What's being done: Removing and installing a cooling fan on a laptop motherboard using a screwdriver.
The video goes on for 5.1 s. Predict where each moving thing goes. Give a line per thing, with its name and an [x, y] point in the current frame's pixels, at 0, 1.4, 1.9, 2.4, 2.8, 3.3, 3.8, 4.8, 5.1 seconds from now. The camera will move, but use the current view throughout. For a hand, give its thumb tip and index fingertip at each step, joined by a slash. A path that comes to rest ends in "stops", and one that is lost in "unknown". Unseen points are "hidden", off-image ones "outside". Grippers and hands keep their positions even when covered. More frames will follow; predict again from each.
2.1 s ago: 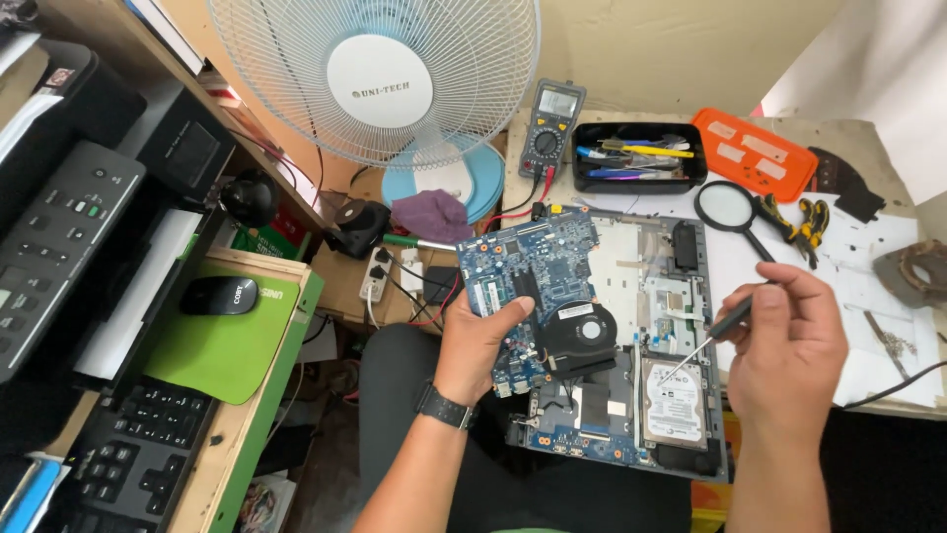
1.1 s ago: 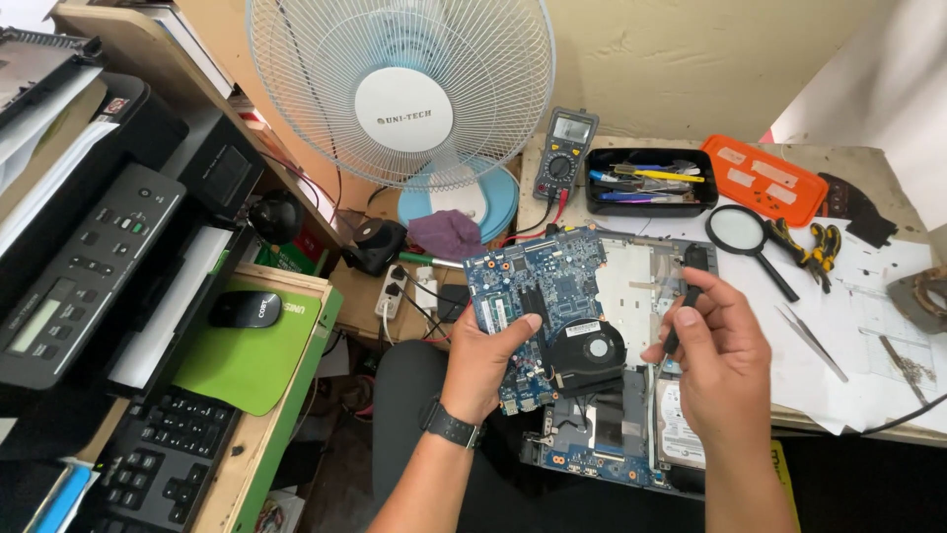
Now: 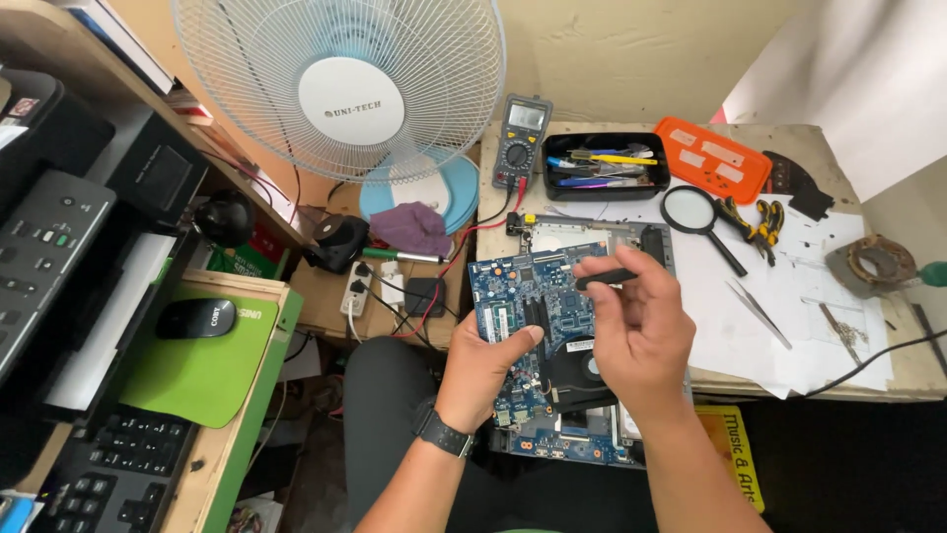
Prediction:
blue laptop motherboard with black cooling fan: [547, 327] [551, 340] [549, 341] [545, 339] [545, 341] [544, 344] [542, 342] [533, 335] [529, 334]
black-handled screwdriver: [589, 281] hidden hidden hidden [554, 312] [554, 303] [558, 304] hidden hidden
left hand: [548, 329]/[527, 308] [558, 337]/[539, 322] [558, 339]/[537, 323] [555, 337]/[534, 322] [555, 338]/[536, 323] [550, 340]/[534, 321] [547, 338]/[532, 321] [536, 327]/[522, 317] [535, 328]/[518, 319]
right hand: [597, 288]/[621, 251] [569, 312]/[551, 294] [576, 308]/[560, 284] [572, 313]/[561, 286] [565, 306]/[558, 273] [557, 308]/[548, 271] [560, 312]/[570, 269] [530, 356]/[516, 333] [526, 355]/[509, 335]

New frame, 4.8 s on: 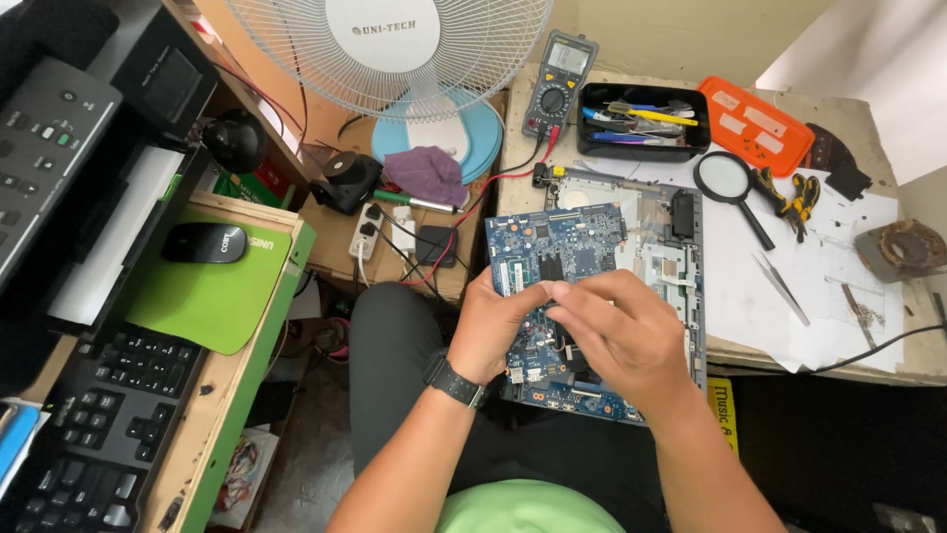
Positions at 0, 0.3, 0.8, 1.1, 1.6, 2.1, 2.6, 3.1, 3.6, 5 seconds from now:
blue laptop motherboard with black cooling fan: [559, 289] [556, 287] [553, 286] [552, 286] [550, 285] [546, 285] [544, 282] [557, 292] [556, 294] [583, 308]
black-handled screwdriver: hidden hidden hidden hidden hidden hidden [565, 293] [579, 256] [577, 254] hidden
left hand: [566, 281]/[548, 270] [564, 281]/[545, 272] [558, 280]/[538, 272] [560, 281]/[536, 271] [554, 275]/[534, 269] [547, 276]/[526, 269] [544, 278]/[524, 267] [559, 291]/[541, 277] [561, 292]/[545, 277] [594, 304]/[573, 288]
right hand: [564, 307]/[556, 282] [561, 305]/[550, 282] [565, 306]/[545, 283] [565, 308]/[542, 284] [561, 309]/[539, 280] [555, 306]/[537, 278] [570, 297]/[561, 266] [582, 264]/[589, 224] [580, 263]/[585, 222] [601, 254]/[598, 212]

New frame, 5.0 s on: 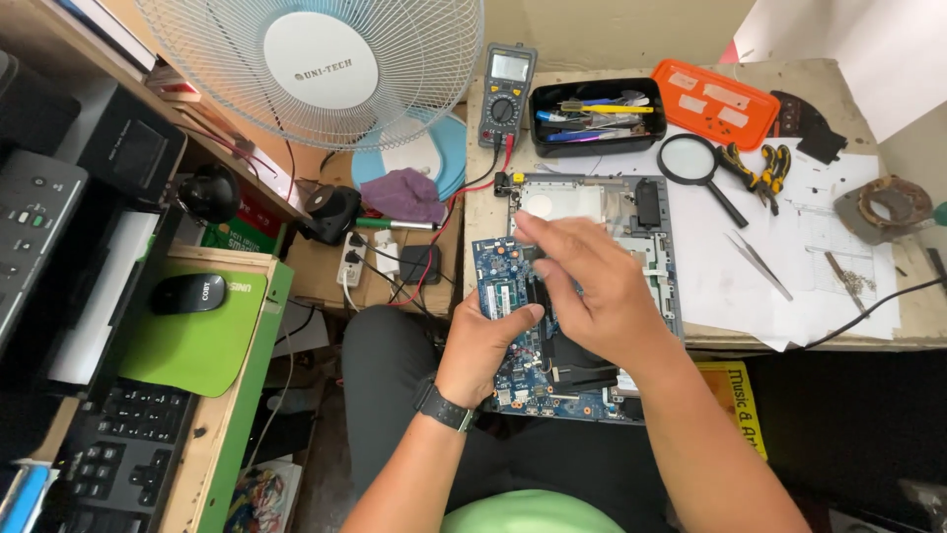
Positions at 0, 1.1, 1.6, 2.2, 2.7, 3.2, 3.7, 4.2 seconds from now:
blue laptop motherboard with black cooling fan: [543, 312] [489, 311] [471, 313] [467, 305] [492, 299] [502, 298] stops
black-handled screwdriver: hidden hidden hidden [462, 268] [522, 287] [528, 288] hidden hidden
left hand: [551, 307]/[534, 293] [486, 302]/[478, 282] [466, 307]/[460, 288] [467, 295]/[453, 287] [498, 297]/[477, 281] [509, 296]/[487, 279] [510, 298]/[490, 278] [504, 292]/[481, 276]
right hand: [534, 261]/[516, 222] [443, 266]/[417, 227] [430, 271]/[398, 231] [471, 276]/[476, 216] [525, 294]/[538, 239] [535, 294]/[538, 242] [516, 307]/[502, 270] [519, 301]/[493, 281]

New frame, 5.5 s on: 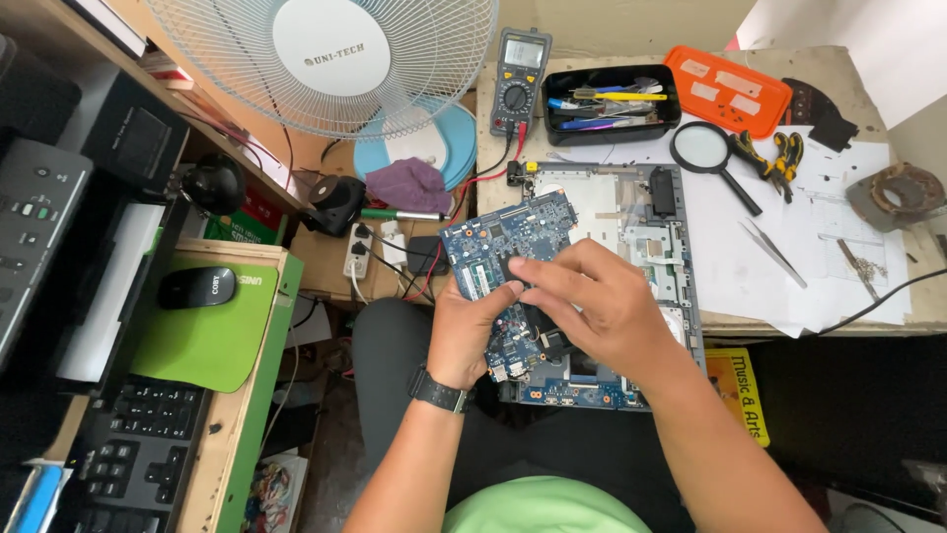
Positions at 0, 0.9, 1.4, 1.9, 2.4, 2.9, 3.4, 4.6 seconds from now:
black-handled screwdriver: hidden hidden [569, 270] [547, 255] [539, 255] [527, 260] [557, 244] [541, 249]
left hand: [526, 279]/[502, 262] [522, 280]/[501, 266] [526, 278]/[504, 267] [530, 279]/[519, 271] [528, 279]/[518, 272] [526, 277]/[517, 272] [524, 279]/[514, 280] [522, 277]/[510, 277]
right hand: [533, 289]/[510, 258] [536, 286]/[508, 263] [565, 278]/[578, 223] [549, 260]/[560, 216] [540, 262]/[544, 219] [528, 267]/[513, 233] [562, 250]/[573, 201] [539, 258]/[540, 218]

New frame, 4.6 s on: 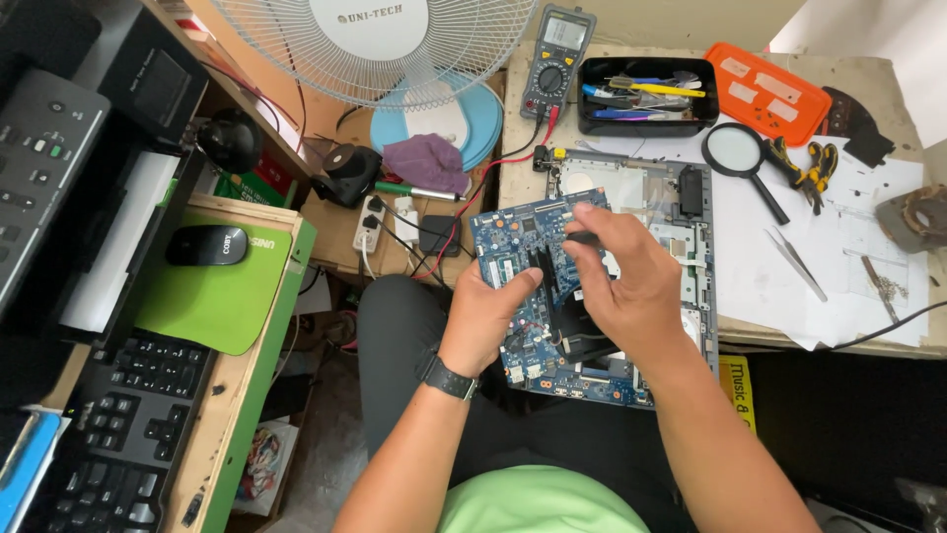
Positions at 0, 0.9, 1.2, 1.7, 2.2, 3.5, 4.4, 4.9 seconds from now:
blue laptop motherboard with black cooling fan: [550, 280] [541, 276] [540, 275] [537, 276] [538, 270] [532, 273] [566, 261] [584, 259]
black-handled screwdriver: [574, 238] [560, 276] [561, 275] [550, 278] [575, 271] [565, 274] [758, 257] [750, 262]
left hand: [545, 265]/[532, 265] [535, 269]/[521, 254] [532, 267]/[521, 254] [529, 269]/[516, 258] [545, 267]/[522, 248] [535, 269]/[514, 252] [544, 235]/[543, 228] [557, 230]/[552, 241]
right hand: [569, 247]/[578, 205] [554, 281]/[567, 234] [544, 282]/[563, 240] [551, 288]/[551, 243] [577, 277]/[586, 232] [559, 281]/[557, 249] [760, 266]/[769, 280] [678, 296]/[691, 259]

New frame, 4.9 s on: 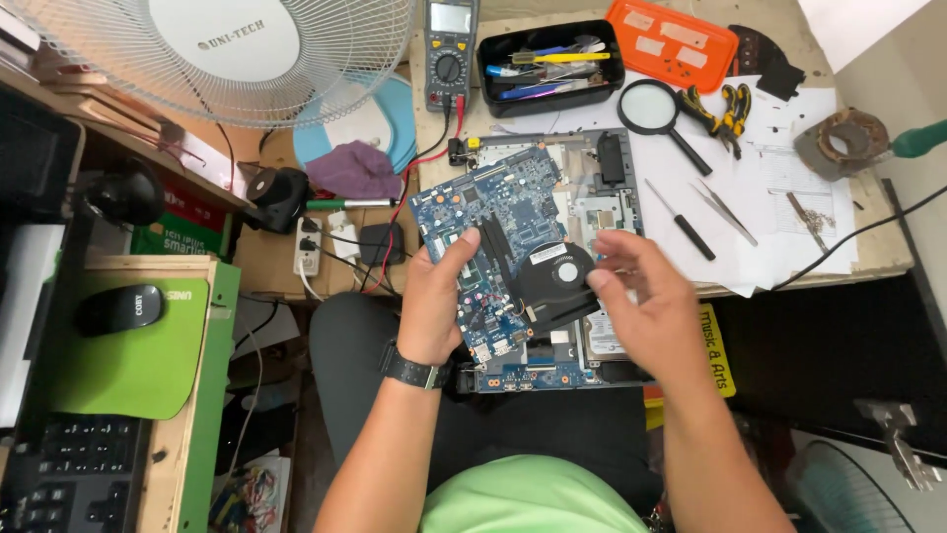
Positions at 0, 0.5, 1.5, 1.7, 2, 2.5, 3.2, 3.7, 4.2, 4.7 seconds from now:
blue laptop motherboard with black cooling fan: [502, 252] [508, 223] [516, 226] [519, 233] [523, 259] [523, 273] [525, 301] [528, 320] [529, 328] [527, 329]
left hand: [467, 228]/[467, 239] [484, 298]/[487, 273] [477, 315]/[474, 269] [474, 313]/[475, 267] [468, 321]/[483, 281] [459, 315]/[466, 261] [467, 299]/[479, 260] [474, 303]/[487, 271] [480, 313]/[495, 285] [479, 310]/[495, 288]
right hand: [599, 273]/[605, 233] [603, 257]/[605, 220] [552, 297]/[546, 284] [525, 296]/[514, 289] [512, 304]/[494, 304] [497, 302]/[477, 306] [481, 305]/[480, 306] [486, 312]/[487, 320] [493, 319]/[492, 329] [493, 319]/[501, 326]

